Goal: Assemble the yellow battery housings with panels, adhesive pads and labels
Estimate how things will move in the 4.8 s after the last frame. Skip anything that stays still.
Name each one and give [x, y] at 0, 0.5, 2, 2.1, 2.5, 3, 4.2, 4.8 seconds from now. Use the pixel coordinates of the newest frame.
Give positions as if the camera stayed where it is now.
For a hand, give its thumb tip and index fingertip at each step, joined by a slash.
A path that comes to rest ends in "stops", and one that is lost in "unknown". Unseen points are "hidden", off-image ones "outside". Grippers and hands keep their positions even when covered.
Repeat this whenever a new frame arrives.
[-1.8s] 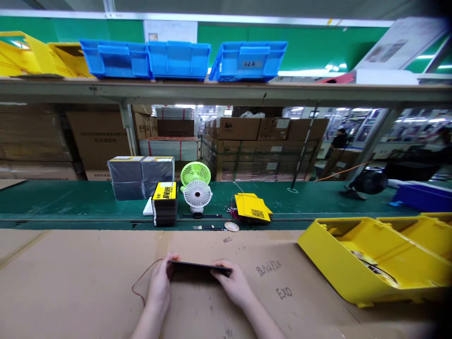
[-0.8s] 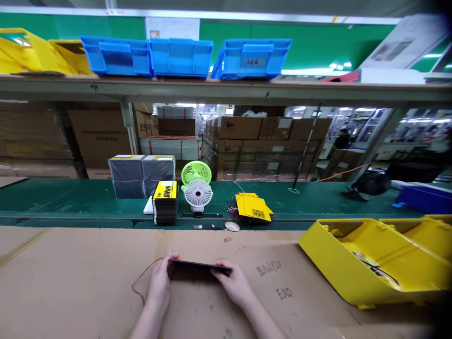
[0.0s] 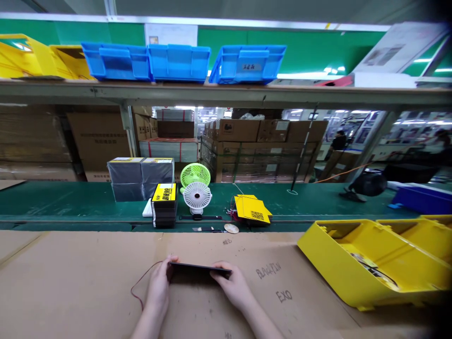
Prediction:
yellow and black QR-code panel with wire: [199, 271] [200, 271] [200, 272] [200, 272] [200, 271] [200, 270] [206, 268] [220, 261]
yellow battery housing: hidden hidden hidden hidden [1, 283] [1, 283] [1, 283] outside
left hand: [170, 257]/[175, 257] [170, 257]/[175, 257] [170, 257]/[175, 257] [170, 257]/[175, 257] [170, 257]/[175, 256] [170, 257]/[175, 257] [139, 286]/[139, 269] [58, 279]/[39, 271]
right hand: [212, 271]/[211, 271] [212, 271]/[211, 271] [212, 271]/[211, 272] [212, 271]/[211, 272] [213, 270]/[211, 271] [213, 271]/[211, 271] [215, 280]/[213, 273] [228, 275]/[229, 268]

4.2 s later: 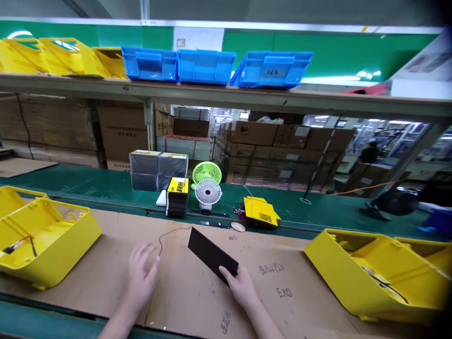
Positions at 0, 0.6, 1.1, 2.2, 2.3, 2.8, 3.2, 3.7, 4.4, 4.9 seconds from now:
yellow and black QR-code panel with wire: [213, 255] [227, 252] [248, 227] [210, 227] [211, 231] [211, 240] [213, 244] [223, 242] [215, 243] [219, 244]
yellow battery housing: [47, 241] [41, 236] [157, 268] [215, 289] [215, 289] [226, 286] [226, 288] [229, 285] [227, 288] [232, 293]
left hand: [156, 258]/[156, 245] [94, 242]/[80, 234] [160, 275]/[167, 248] [181, 226]/[186, 222] [182, 227]/[187, 223] [194, 231]/[200, 230] [193, 232]/[199, 229] [230, 323]/[238, 336] [186, 236]/[191, 235] [187, 236]/[191, 235]
right hand: [221, 265]/[219, 260] [233, 263]/[234, 258] [253, 243]/[257, 239] [227, 232]/[226, 232] [230, 237]/[228, 229] [222, 241]/[208, 226] [222, 238]/[226, 239] [196, 260]/[200, 263] [209, 264]/[202, 263] [247, 239]/[243, 239]

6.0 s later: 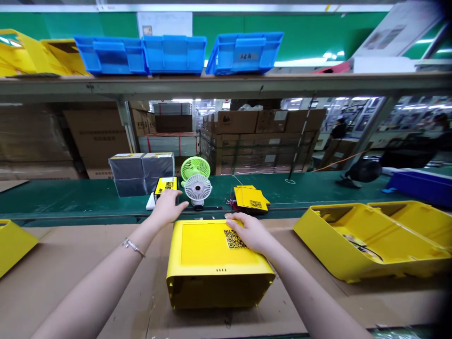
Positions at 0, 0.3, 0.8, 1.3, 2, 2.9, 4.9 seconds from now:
yellow battery housing: [219, 264] [220, 264] [219, 264] [206, 263] stops
adhesive label with window cutout: [167, 185] [167, 184] [167, 174] [181, 296] [199, 329] [209, 329] [174, 255]
white 3M backing paper: hidden hidden [168, 173] [181, 297] [199, 328] [209, 326] [264, 293]
left hand: [187, 202]/[182, 193] [175, 201]/[166, 186] [153, 175]/[156, 170] [196, 235]/[197, 214] [219, 283]/[228, 251] [197, 272]/[228, 266] [147, 214]/[182, 201]
right hand: [228, 220]/[226, 219] [230, 219]/[228, 221] [229, 219]/[227, 220] [235, 220]/[229, 217] [221, 256]/[220, 259] [233, 271]/[226, 276] [322, 296]/[337, 314]

